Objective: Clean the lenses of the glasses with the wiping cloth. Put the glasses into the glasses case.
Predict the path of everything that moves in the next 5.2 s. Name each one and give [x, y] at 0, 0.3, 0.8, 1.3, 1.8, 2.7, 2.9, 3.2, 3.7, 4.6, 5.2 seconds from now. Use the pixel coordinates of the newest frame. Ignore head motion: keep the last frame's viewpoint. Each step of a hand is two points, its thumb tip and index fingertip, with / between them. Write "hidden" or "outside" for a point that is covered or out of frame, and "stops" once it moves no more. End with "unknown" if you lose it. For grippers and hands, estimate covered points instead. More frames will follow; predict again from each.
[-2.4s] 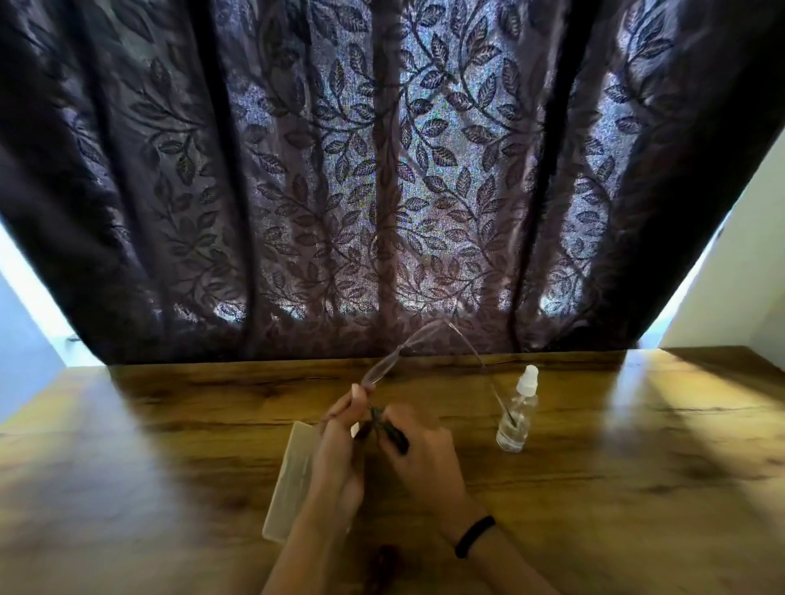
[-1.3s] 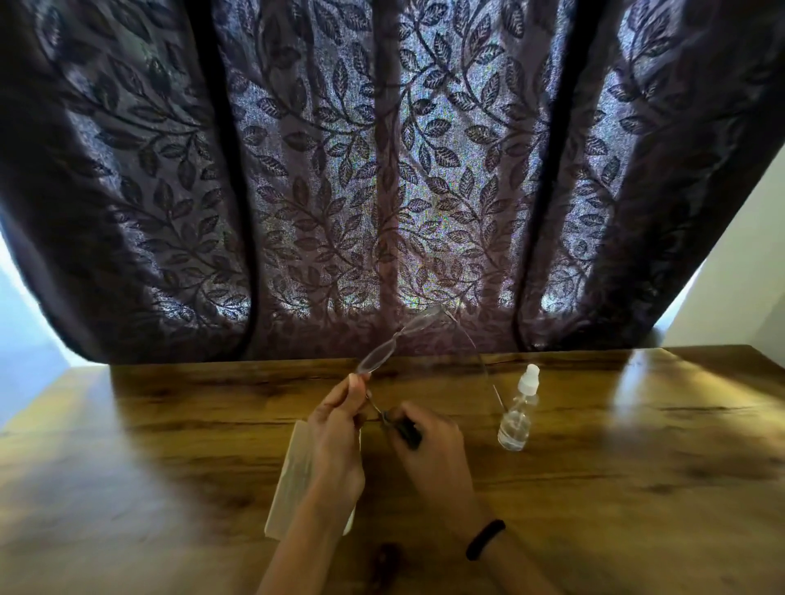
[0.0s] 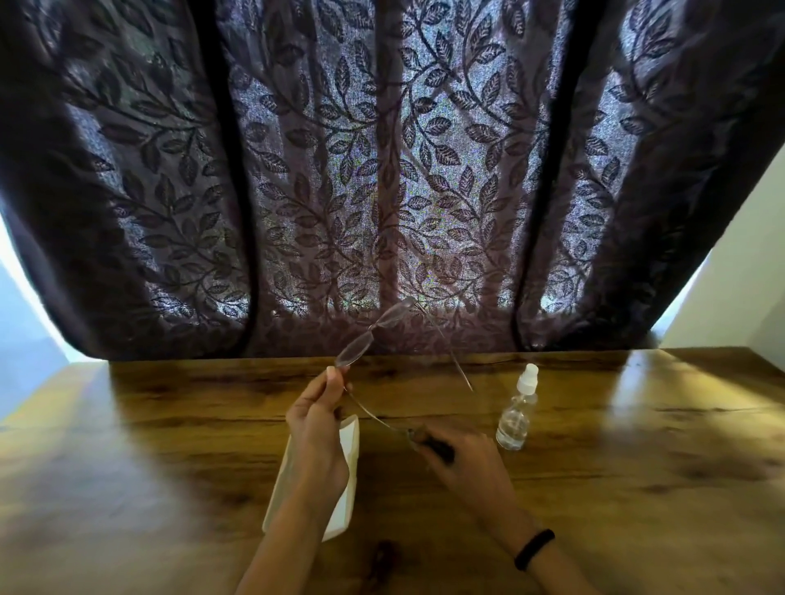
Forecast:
thin-framed glasses: [374, 329] [377, 325] [418, 376] [430, 426] [421, 429] [416, 421] [414, 421] [417, 422] [423, 421] [337, 437] [336, 462]
teal wiping cloth: [435, 448] [462, 440] [459, 455] stops
left hand: [340, 370]/[353, 369] [336, 365]/[348, 359] [359, 392]/[377, 382] [369, 433]/[395, 423] [375, 434]/[384, 430] [363, 417]/[358, 397] [361, 418]/[357, 398] [364, 420]/[364, 403] [374, 428]/[382, 415] [300, 493]/[298, 474] [308, 511]/[306, 490]
right hand: [413, 444]/[404, 436] [444, 437]/[441, 425] [490, 372]/[467, 380] [479, 395]/[474, 400] [474, 411]/[472, 415] [468, 417]/[455, 407] [468, 417]/[456, 408] [470, 418]/[459, 408] [472, 414]/[478, 402] [366, 383]/[362, 381] [330, 410]/[335, 412]

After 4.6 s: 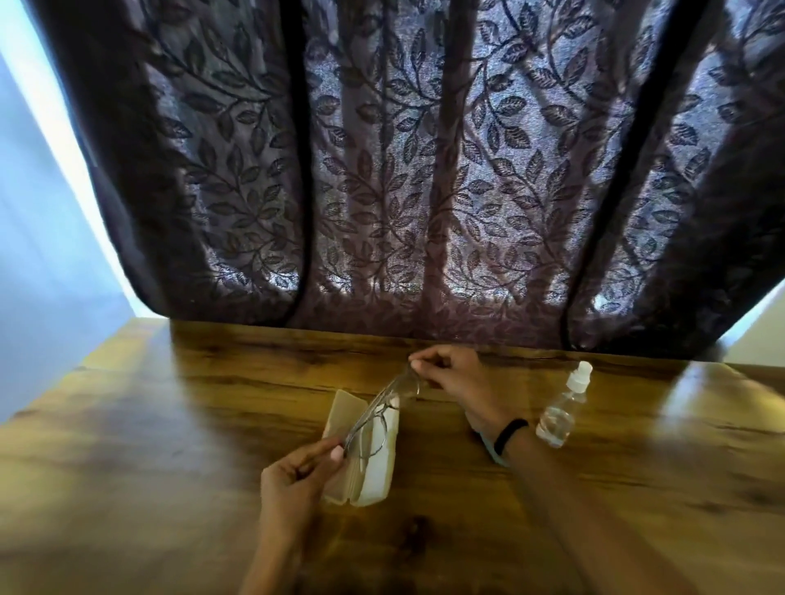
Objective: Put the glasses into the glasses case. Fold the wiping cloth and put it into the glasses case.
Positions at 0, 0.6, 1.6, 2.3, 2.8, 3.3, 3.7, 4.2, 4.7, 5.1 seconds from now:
thin-framed glasses: [379, 411] [374, 436] [388, 449] [391, 452] [391, 450] [385, 442] [384, 439] [372, 443] stops
teal wiping cloth: [493, 450] [493, 450] [493, 450] [493, 450] [493, 450] [493, 450] [493, 450] [493, 450] [511, 448] [510, 440]
translucent plastic glasses case: [361, 449] [361, 449] [378, 445] [380, 444] [378, 443] [368, 439] [363, 437] [357, 439] stops
left hand: [343, 458]/[342, 441] [349, 476]/[347, 457] [350, 484]/[355, 469] [348, 478]/[352, 461] [355, 479]/[355, 461] [375, 476]/[378, 457] [373, 462]/[380, 450] [456, 426]/[460, 413] [506, 462]/[504, 433] [483, 437]/[494, 424]
right hand: [412, 362]/[408, 360] [373, 385]/[376, 387] [412, 406]/[412, 410] [420, 416]/[421, 418] [416, 405]/[414, 411] [397, 386]/[393, 385] [417, 380]/[412, 377] [505, 426]/[503, 418] [520, 458]/[516, 443] [522, 433]/[523, 433]

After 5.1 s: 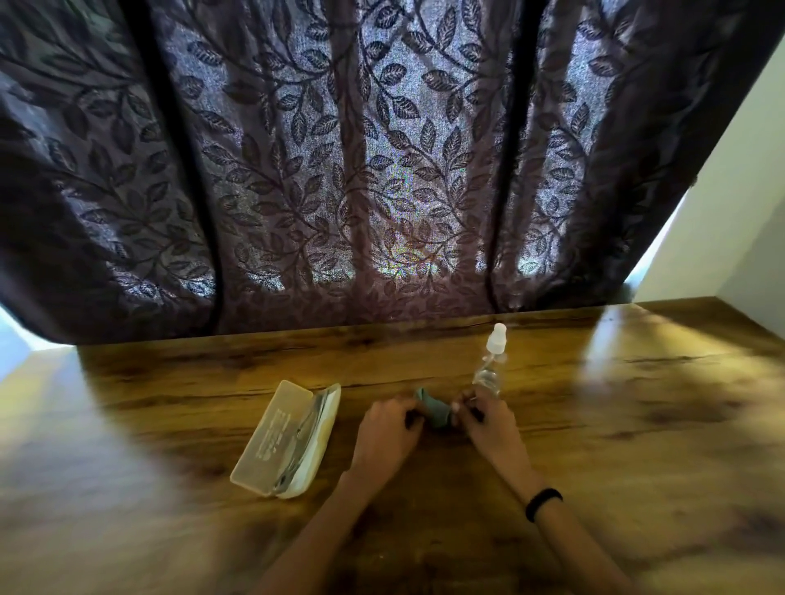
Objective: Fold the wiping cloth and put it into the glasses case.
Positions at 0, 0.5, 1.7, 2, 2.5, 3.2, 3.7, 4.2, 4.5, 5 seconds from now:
teal wiping cloth: [435, 411] [428, 425] [419, 419] [427, 420] [422, 399] [409, 394] [410, 405] [415, 442] [413, 438] [409, 436]
left hand: [418, 412]/[429, 397] [431, 398]/[432, 388] [436, 387]/[427, 376] [448, 398]/[427, 372] [390, 396]/[396, 381] [372, 378]/[375, 380] [368, 375]/[374, 388] [379, 413]/[375, 420] [384, 395]/[378, 386] [379, 456]/[391, 437]
right hand: [454, 401]/[454, 401] [438, 372]/[433, 372] [429, 365]/[423, 371] [429, 364]/[423, 366] [462, 357]/[451, 355] [449, 366]/[447, 374] [456, 363]/[451, 377] [449, 407]/[450, 416] [453, 400]/[452, 395] [443, 452]/[432, 441]

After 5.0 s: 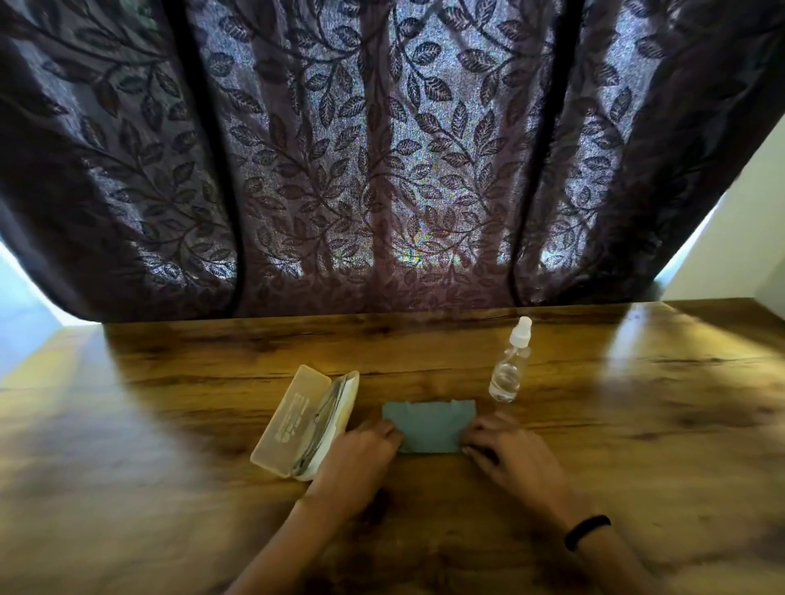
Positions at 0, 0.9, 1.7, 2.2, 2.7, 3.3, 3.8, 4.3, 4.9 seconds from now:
teal wiping cloth: [429, 426] [431, 413] [421, 411] [390, 416] [406, 415] [375, 399] [288, 403] [308, 417] [344, 398]
left hand: [397, 444]/[409, 426] [392, 392]/[391, 388] [442, 444]/[437, 412] [415, 442]/[414, 429] [391, 397]/[400, 379] [384, 406]/[378, 397] [297, 407]/[290, 392] [299, 389]/[297, 379] [311, 389]/[314, 392]
right hand: [461, 444]/[450, 432] [459, 389]/[458, 387] [449, 402]/[456, 404] [384, 396]/[394, 396] [418, 398]/[427, 406] [385, 381]/[390, 367] [301, 385]/[309, 375] [327, 397]/[329, 390] [361, 396]/[364, 385]

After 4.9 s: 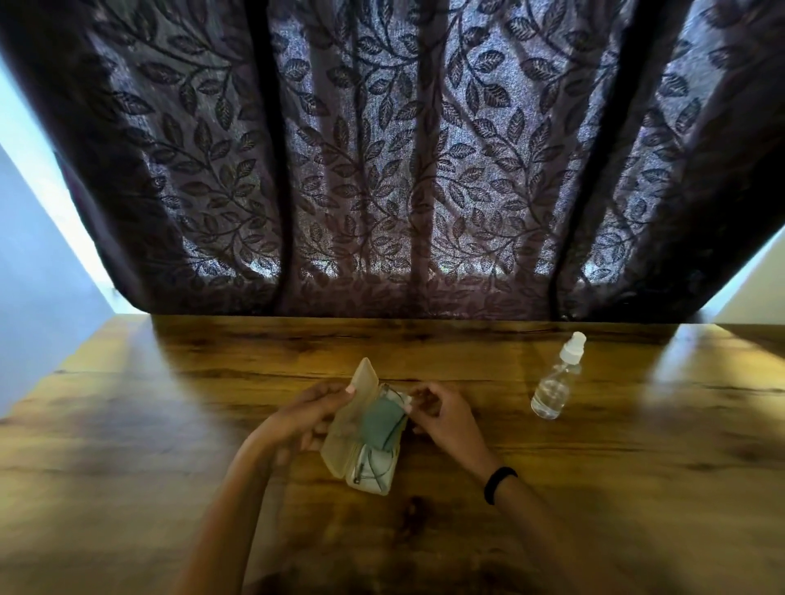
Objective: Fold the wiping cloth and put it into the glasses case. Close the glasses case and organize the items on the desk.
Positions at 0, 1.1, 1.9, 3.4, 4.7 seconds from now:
translucent plastic glasses case: [365, 428] [391, 437] [392, 412] [385, 411] [385, 411]
clear spray bottle with white cap: [557, 379] [557, 379] [557, 379] [548, 372] [421, 337]
left hand: [355, 392]/[355, 395] [412, 433]/[381, 384] [411, 401]/[378, 366] [563, 369]/[547, 348] [428, 300]/[390, 268]
right hand: [402, 402]/[405, 391] [406, 387]/[405, 402] [390, 369]/[403, 391] [548, 333]/[559, 328] [444, 293]/[444, 286]

